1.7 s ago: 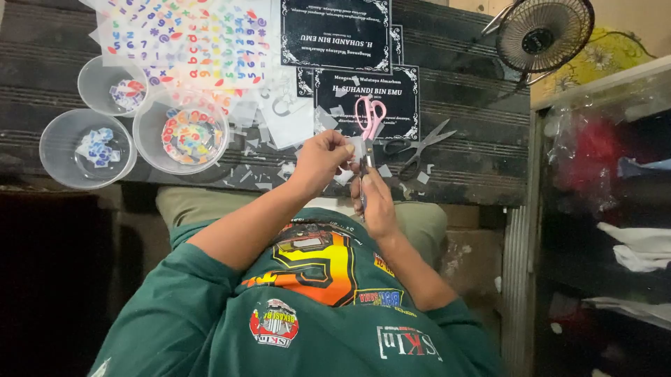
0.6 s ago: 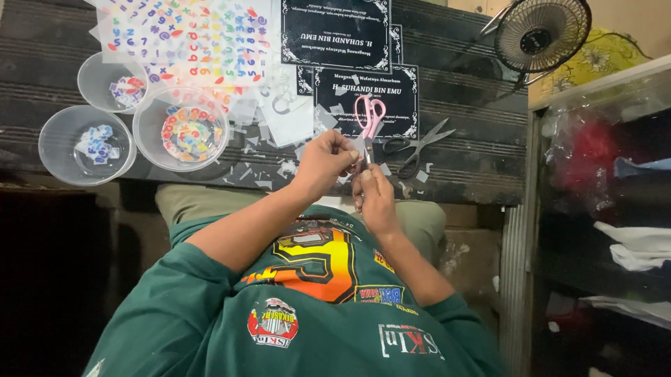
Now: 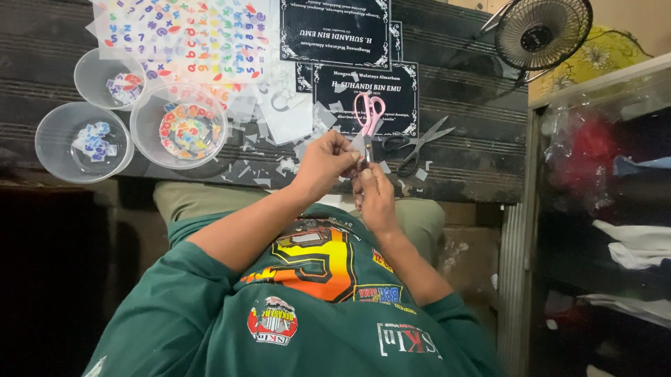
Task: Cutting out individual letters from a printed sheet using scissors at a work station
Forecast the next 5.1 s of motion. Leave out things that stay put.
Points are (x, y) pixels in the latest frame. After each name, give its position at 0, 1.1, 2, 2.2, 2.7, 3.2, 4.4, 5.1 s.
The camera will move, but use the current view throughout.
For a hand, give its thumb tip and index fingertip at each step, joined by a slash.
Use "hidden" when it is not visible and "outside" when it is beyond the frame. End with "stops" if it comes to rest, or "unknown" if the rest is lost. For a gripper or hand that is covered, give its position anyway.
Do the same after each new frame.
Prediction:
left hand: (357, 156)/(352, 153) (352, 158)/(350, 152) (352, 163)/(353, 159) (353, 162)/(353, 158) (353, 158)/(353, 151) (360, 162)/(356, 165) (361, 168)/(356, 174) (356, 161)/(349, 166)

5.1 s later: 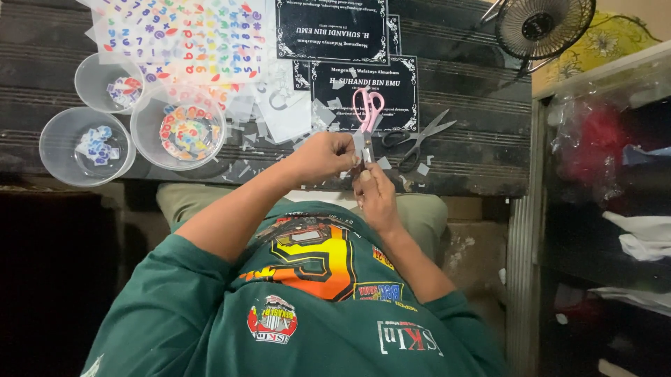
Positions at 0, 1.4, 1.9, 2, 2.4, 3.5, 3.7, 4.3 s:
small purple-handled scissors: (362, 171) (363, 170) (363, 170) (363, 171) (362, 172) (365, 171) (365, 172) (360, 187)
left hand: (355, 157)/(348, 162) (359, 157)/(358, 154) (357, 158)/(358, 156) (357, 160)/(358, 158) (359, 161)/(360, 156) (364, 163)/(362, 155) (362, 157)/(364, 151) (347, 142)/(349, 139)

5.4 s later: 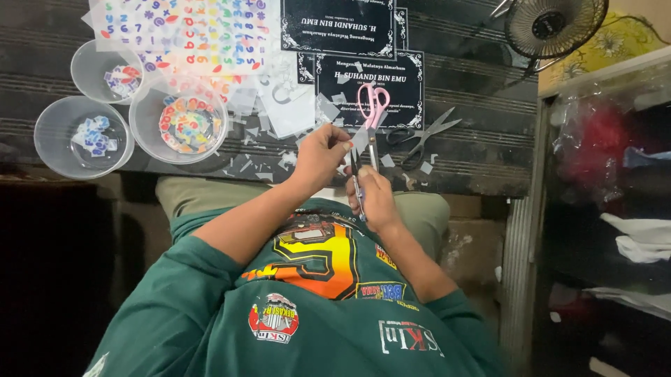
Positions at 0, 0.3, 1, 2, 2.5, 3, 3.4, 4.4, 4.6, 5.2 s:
small purple-handled scissors: (356, 184) (359, 181) (362, 174) (364, 170) (364, 170) (364, 170) (364, 170) (366, 179) (361, 180) (355, 174)
small translucent piece with red letter: (348, 154) (351, 158) (359, 158) (362, 154) (362, 153) (363, 156) (363, 156) (348, 154) (346, 154) (348, 162)
left hand: (345, 147)/(347, 141) (347, 151)/(350, 146) (353, 158)/(356, 152) (353, 153)/(355, 145) (356, 149)/(357, 145) (358, 154)/(357, 145) (358, 156)/(357, 145) (345, 148)/(351, 140) (342, 151)/(345, 142) (347, 164)/(348, 145)
right hand: (361, 172)/(346, 176) (363, 166)/(349, 186) (367, 164)/(355, 183) (369, 164)/(355, 181) (370, 163)/(356, 182) (371, 164)/(358, 183) (371, 165)/(357, 180) (374, 168)/(358, 167) (368, 171)/(352, 169) (359, 171)/(347, 186)

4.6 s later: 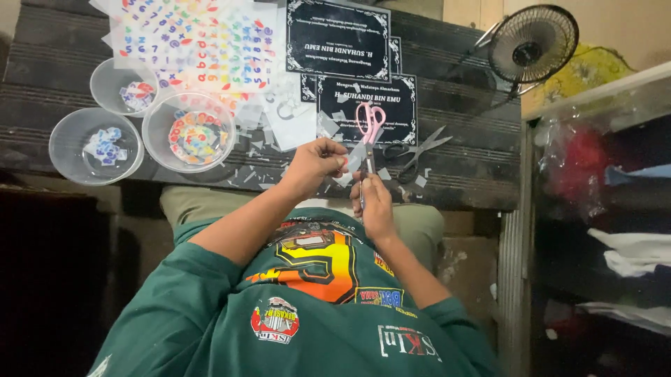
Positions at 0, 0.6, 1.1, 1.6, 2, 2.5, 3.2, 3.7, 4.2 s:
small translucent piece with red letter: (347, 164) (350, 172) (350, 172) (351, 173) (350, 174) (351, 173) (351, 174) (334, 173) hidden
left hand: (343, 161)/(346, 154) (349, 173)/(349, 156) (349, 173)/(350, 155) (348, 172)/(349, 155) (348, 171)/(349, 156) (348, 171)/(349, 156) (349, 176)/(352, 158) (335, 173)/(339, 163) (195, 146)/(183, 132)
right hand: (368, 180)/(353, 179) (361, 179)/(348, 194) (360, 179)/(350, 194) (361, 180)/(349, 190) (360, 180)/(349, 190) (360, 179)/(348, 190) (361, 182)/(347, 188) (367, 180)/(356, 182) (379, 179)/(372, 179)

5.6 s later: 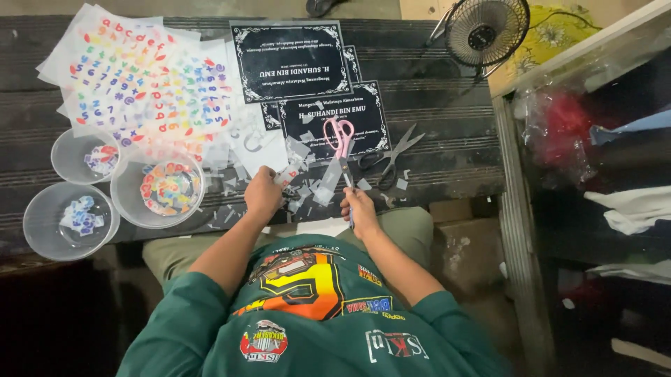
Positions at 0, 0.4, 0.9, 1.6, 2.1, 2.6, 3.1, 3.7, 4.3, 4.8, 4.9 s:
small purple-handled scissors: (350, 195) (349, 194) (351, 198) (341, 211) (348, 209) (344, 215) (344, 218) (345, 217) (346, 215) (340, 204) (340, 202)
translucent piece with red letter b: (287, 176) (290, 167) (308, 157) (324, 174) (323, 178) (324, 180) (324, 180) (324, 180) (327, 179) (332, 181) (333, 181)
left hand: (280, 188)/(272, 181) (284, 177)/(283, 178) (304, 173)/(305, 172) (314, 185)/(313, 182) (310, 183)/(307, 181) (314, 186)/(311, 184) (314, 184)/(314, 183) (312, 183)/(315, 183) (316, 181)/(317, 181) stops
right hand: (348, 190)/(343, 192) (349, 190)/(344, 188) (354, 189)/(346, 189) (342, 204)/(328, 202) (352, 201)/(337, 202) (343, 208)/(330, 209) (344, 208)/(330, 215) (346, 207)/(329, 208) (350, 208)/(330, 207) (342, 210)/(328, 211) (341, 206)/(328, 213)

